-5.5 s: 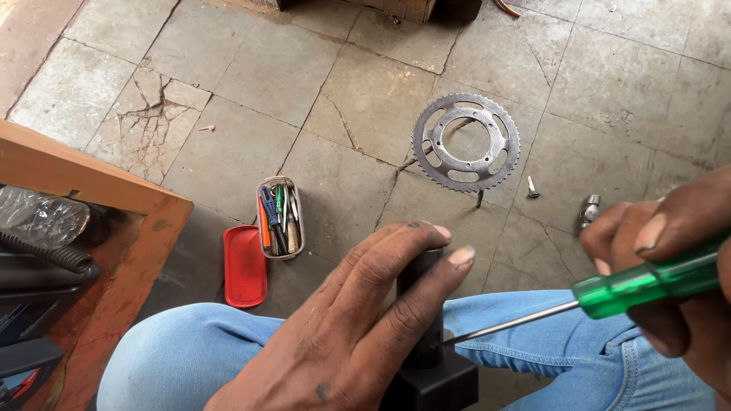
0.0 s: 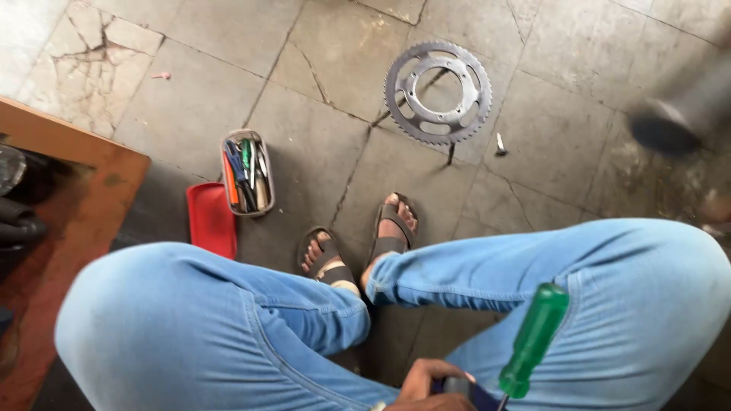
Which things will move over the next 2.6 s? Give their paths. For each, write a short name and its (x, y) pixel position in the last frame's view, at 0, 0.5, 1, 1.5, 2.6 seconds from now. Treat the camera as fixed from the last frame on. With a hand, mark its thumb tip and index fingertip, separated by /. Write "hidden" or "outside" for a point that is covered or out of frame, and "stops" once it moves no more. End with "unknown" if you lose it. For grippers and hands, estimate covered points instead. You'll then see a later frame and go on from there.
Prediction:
black ignition lock assembly: (463, 392) (465, 405) (459, 386) (459, 388) (462, 409)
green-handled screwdriver: (525, 360) (557, 357) (540, 354) (548, 358) (562, 353)
ball-peen hammer: (691, 114) (613, 172) (597, 187) (625, 191) (643, 192)
left hand: (457, 384)/(450, 374) (483, 410)/(491, 386) outside/(506, 397) outside outside
right hand: (668, 265)/(629, 210) (594, 301)/(583, 280) (571, 295)/(566, 282) (580, 301)/(576, 287) (596, 289)/(584, 283)

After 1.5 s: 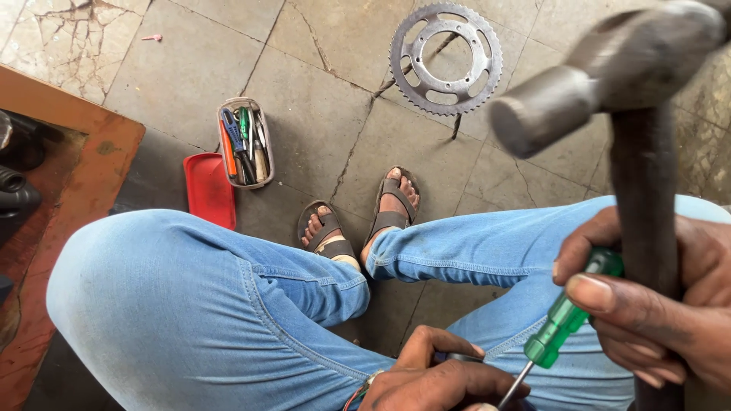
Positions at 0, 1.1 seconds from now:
black ignition lock assembly: (459, 365) (462, 386)
ball-peen hammer: (642, 166) (661, 167)
left hand: (499, 406)/(500, 389) outside/(512, 392)
right hand: (587, 279)/(583, 266) (604, 268)/(590, 263)

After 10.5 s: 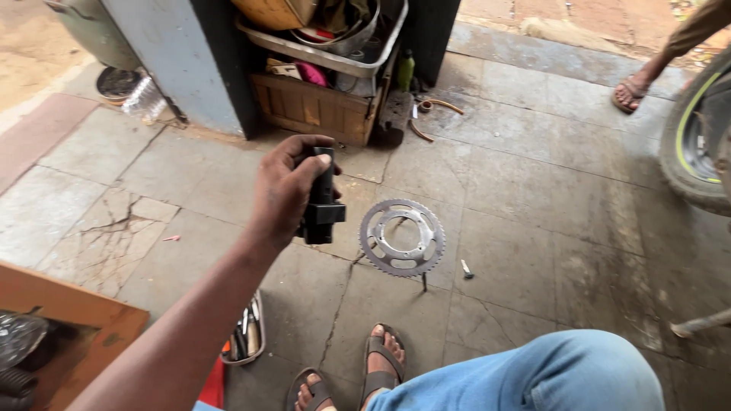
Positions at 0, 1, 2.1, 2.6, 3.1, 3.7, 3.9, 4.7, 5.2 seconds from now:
black ignition lock assembly: (321, 200) (388, 224) (437, 265) (337, 191) (363, 209) (396, 232) stops
green-handled screwdriver: hidden hidden hidden hidden hidden hidden (553, 244) (479, 267) (466, 256)
left hand: (322, 159)/(330, 143) (396, 192)/(411, 147) (492, 302)/(481, 224) (356, 171)/(373, 160) (339, 154)/(359, 157) (400, 194)/(420, 205) (404, 196)/(415, 224) (410, 206)/(402, 240) (406, 206)/(401, 234)

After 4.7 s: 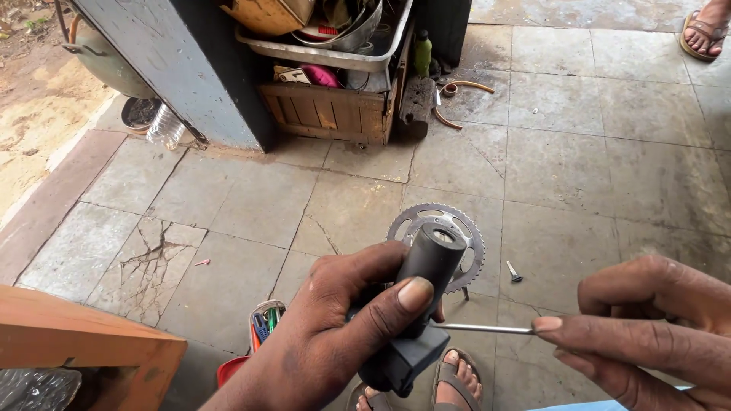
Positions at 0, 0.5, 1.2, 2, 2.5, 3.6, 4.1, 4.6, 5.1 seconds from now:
black ignition lock assembly: (413, 311) (408, 306) (399, 297) (415, 335) (457, 379) (461, 394) (461, 380) (450, 362) (442, 351)
green-handled screwdriver: (528, 331) (509, 321) (490, 312) (556, 376) (517, 380) outside (513, 381) (543, 389) (538, 351)
left hand: (420, 288)/(418, 315) (416, 281)/(417, 304) (403, 263)/(411, 288) (436, 307)/(419, 326) (489, 367)/(467, 373) (490, 377)/(461, 379) (489, 369)/(461, 376) (474, 361)/(448, 358) (466, 341)/(445, 346)
right hand: (567, 359)/(546, 331) (549, 348)/(526, 314) (531, 343)/(502, 307) outside/(522, 371) (577, 403)/(536, 382) outside/(521, 409) outside/(533, 381) outside/(520, 377) (542, 384)/(511, 359)

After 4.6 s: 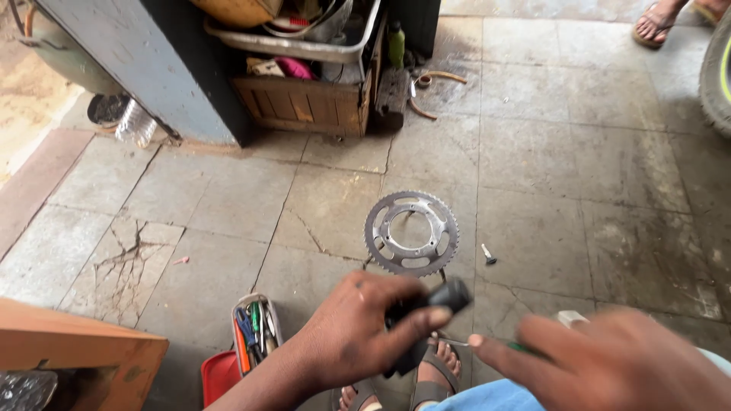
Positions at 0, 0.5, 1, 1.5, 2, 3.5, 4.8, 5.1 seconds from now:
black ignition lock assembly: (420, 325) (413, 316) (409, 316) (376, 273) (400, 312) (421, 296) (425, 331) (364, 279)
green-handled screwdriver: (508, 346) (500, 308) (459, 323) (435, 303) (517, 304) (497, 241) hidden (530, 153)
left hand: (441, 321)/(419, 323) (434, 303)/(416, 312) (422, 297)/(413, 303) (389, 248)/(396, 264) (403, 302)/(410, 304) (376, 251)/(437, 267) (427, 293)/(472, 321) (332, 245)/(399, 264)
right hand: (525, 376)/(487, 338) (503, 337)/(476, 318) (508, 351)/(472, 321) (482, 370)/(454, 323) (521, 332)/(474, 310) (465, 291)/(436, 258) (366, 142)/(366, 182) (504, 181)/(478, 128)

